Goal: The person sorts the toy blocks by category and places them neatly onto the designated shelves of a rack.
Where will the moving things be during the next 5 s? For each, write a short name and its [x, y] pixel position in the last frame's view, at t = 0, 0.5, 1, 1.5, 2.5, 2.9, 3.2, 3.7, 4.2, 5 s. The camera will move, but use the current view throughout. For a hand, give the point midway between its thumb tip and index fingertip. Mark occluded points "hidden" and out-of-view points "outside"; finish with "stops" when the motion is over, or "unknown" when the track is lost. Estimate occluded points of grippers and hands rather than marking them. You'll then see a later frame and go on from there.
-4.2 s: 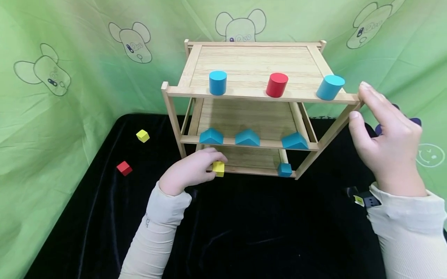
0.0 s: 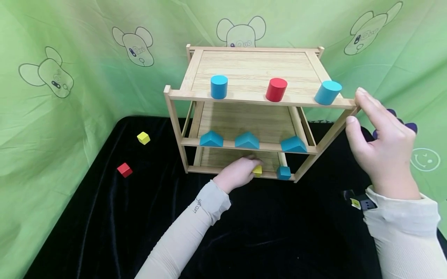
left hand: [271, 169] [271, 169] [271, 167] [267, 165] [245, 169] [236, 162] [222, 154] [185, 138] [156, 137] [143, 149]

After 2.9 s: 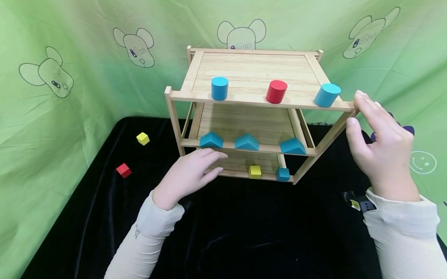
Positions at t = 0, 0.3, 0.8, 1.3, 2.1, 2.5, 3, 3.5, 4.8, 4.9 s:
red cube block: [124, 170] [124, 170] [124, 170] [124, 170] [124, 170] [124, 170] [124, 170] [123, 170] [133, 164] [135, 163]
left hand: [236, 163] [222, 155] [185, 138] [156, 137] [142, 149] [141, 157] [139, 164] [138, 169] [146, 163] [148, 162]

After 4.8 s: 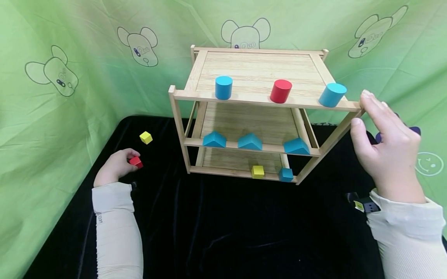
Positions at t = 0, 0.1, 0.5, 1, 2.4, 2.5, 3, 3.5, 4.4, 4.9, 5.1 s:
red cube block: [136, 163] [138, 162] [146, 157] [153, 155] [173, 159] [176, 159] [189, 164] [201, 168] [217, 166] [225, 167] [227, 167]
left hand: [150, 162] [152, 161] [160, 157] [167, 154] [186, 159] [189, 160] [202, 164] [214, 168] [230, 167] [238, 166] [240, 167]

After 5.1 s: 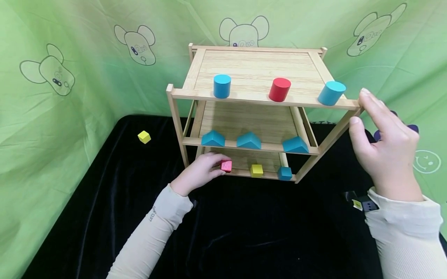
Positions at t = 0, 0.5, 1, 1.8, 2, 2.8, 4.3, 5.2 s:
left hand: [239, 166] [244, 165] [243, 166] [241, 166] [241, 166] [240, 165] [234, 158] [191, 130]

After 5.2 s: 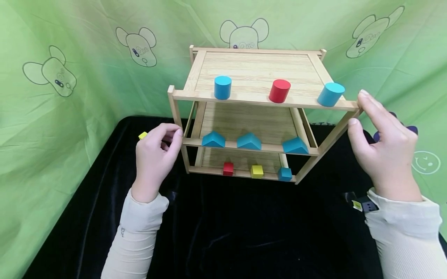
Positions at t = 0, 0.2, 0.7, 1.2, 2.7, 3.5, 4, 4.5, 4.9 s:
left hand: [192, 131] [185, 127] [175, 124] [163, 126] [152, 137] [155, 138] [154, 138] [155, 138] [158, 138]

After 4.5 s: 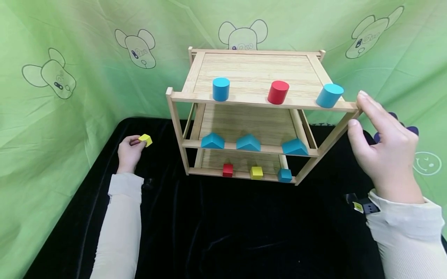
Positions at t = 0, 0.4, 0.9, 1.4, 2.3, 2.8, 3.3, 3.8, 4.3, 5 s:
yellow cube block: [145, 140] [149, 141] [155, 138] [159, 141] [167, 153] [177, 158] [189, 166] [191, 171] [204, 176] [212, 170]
left hand: [154, 139] [158, 139] [164, 137] [169, 139] [176, 152] [184, 157] [197, 165] [200, 168] [213, 174] [221, 169]

